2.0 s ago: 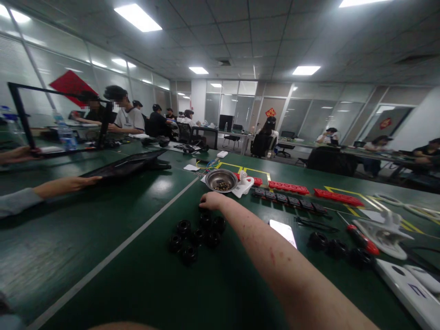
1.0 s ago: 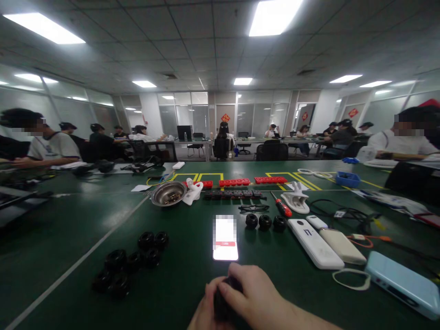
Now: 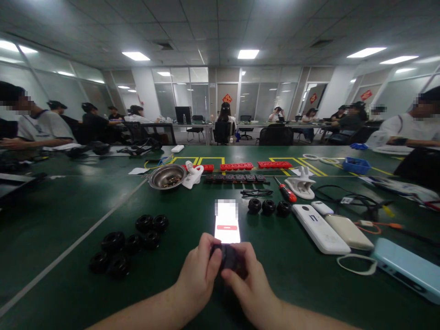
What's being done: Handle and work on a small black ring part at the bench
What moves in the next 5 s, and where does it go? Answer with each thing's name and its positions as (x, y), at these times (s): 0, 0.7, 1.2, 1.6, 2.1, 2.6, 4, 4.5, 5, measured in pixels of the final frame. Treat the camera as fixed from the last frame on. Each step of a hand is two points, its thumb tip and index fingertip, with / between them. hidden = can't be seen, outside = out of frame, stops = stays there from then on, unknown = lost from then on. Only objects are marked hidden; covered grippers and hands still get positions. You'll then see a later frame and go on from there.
small black ring part: (225, 259) (225, 269) (222, 272) (227, 272) (225, 275) (227, 275) (224, 267) stops
left hand: (222, 245)/(221, 248) (218, 253)/(222, 262) (216, 251)/(224, 262) (219, 258)/(226, 257) (221, 261)/(228, 263) (222, 255)/(227, 266) (222, 254)/(226, 260) (228, 258)/(228, 256) (228, 260)/(228, 257)
right hand: (223, 267)/(226, 251) (232, 282)/(226, 266) (233, 290)/(224, 269) (230, 279)/(229, 269) (230, 288)/(225, 263) (230, 290)/(226, 266) (233, 277)/(231, 261) (233, 282)/(232, 251) (234, 284)/(232, 252)

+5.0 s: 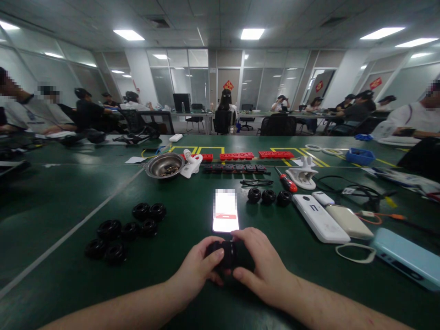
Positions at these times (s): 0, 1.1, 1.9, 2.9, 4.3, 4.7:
right hand: (232, 272)/(231, 240) (231, 270)/(229, 239) (229, 268)/(227, 245) (231, 267)/(229, 245) (231, 274)/(221, 250) (230, 269)/(230, 252)

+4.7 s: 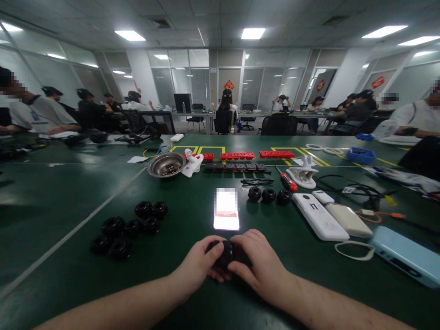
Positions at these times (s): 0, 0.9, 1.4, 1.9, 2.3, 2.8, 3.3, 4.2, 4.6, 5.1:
left hand: (225, 241)/(226, 244) (226, 243)/(226, 243) (225, 239)/(227, 244) (224, 239)/(227, 248) (227, 243)/(225, 238) (229, 252)/(228, 239) (229, 251)/(228, 236) (227, 244)/(228, 241) (222, 235)/(230, 240) (225, 242)/(227, 241)
right hand: (230, 264)/(230, 248) (228, 271)/(228, 240) (232, 269)/(226, 240) (230, 270)/(227, 246) (231, 257)/(232, 243) (231, 262)/(234, 249) (232, 253)/(234, 245) (233, 267)/(228, 238) (232, 264)/(225, 244) (233, 258)/(232, 243)

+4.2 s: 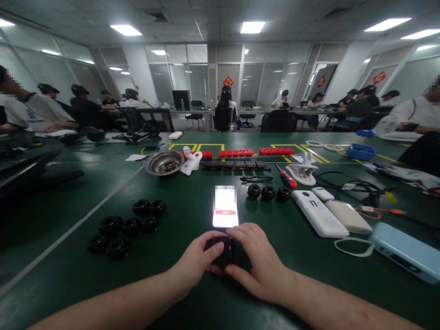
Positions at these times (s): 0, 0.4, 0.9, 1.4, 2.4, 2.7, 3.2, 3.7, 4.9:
left hand: (225, 242)/(226, 239) (220, 233)/(228, 238) (224, 240)/(225, 239) (222, 236)/(225, 239) (227, 245)/(225, 234) (223, 235)/(225, 242) (219, 233)/(226, 245) (221, 235)/(227, 237) (223, 238)/(224, 240)
right hand: (232, 265)/(226, 237) (230, 262)/(223, 243) (232, 256)/(231, 241) (227, 263)/(229, 246) (230, 256)/(229, 242) (232, 262)/(223, 242) (232, 261)/(221, 243) (228, 264)/(225, 240) (229, 268)/(225, 239)

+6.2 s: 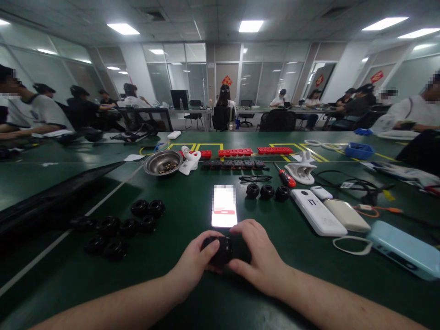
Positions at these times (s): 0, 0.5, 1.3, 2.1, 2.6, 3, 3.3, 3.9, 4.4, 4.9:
right hand: (226, 266)/(231, 239) (229, 269)/(223, 235) (225, 261)/(227, 246) (227, 268)/(222, 243) (229, 264)/(223, 241) (227, 258)/(230, 247) (228, 264)/(223, 238) (228, 267)/(226, 242) (226, 270)/(227, 247) (224, 268)/(226, 244)

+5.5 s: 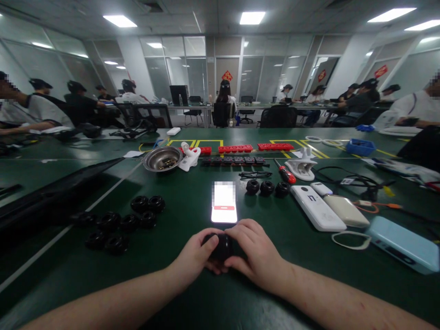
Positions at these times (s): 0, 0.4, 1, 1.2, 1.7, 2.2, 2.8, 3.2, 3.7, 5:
left hand: (222, 233)/(223, 236) (224, 238)/(223, 234) (223, 238)/(222, 232) (219, 229)/(223, 236) (220, 233)/(222, 233) (224, 239)/(223, 235) (221, 232)/(224, 237) (225, 243)/(221, 231) (222, 235)/(223, 235) (221, 242)/(223, 237)
right hand: (224, 266)/(225, 238) (230, 255)/(230, 228) (228, 254)/(230, 238) (226, 260)/(221, 236) (226, 255)/(226, 238) (225, 258)/(227, 240) (225, 259)/(223, 236) (226, 256)/(225, 237) (227, 254)/(227, 240) (227, 260)/(223, 235)

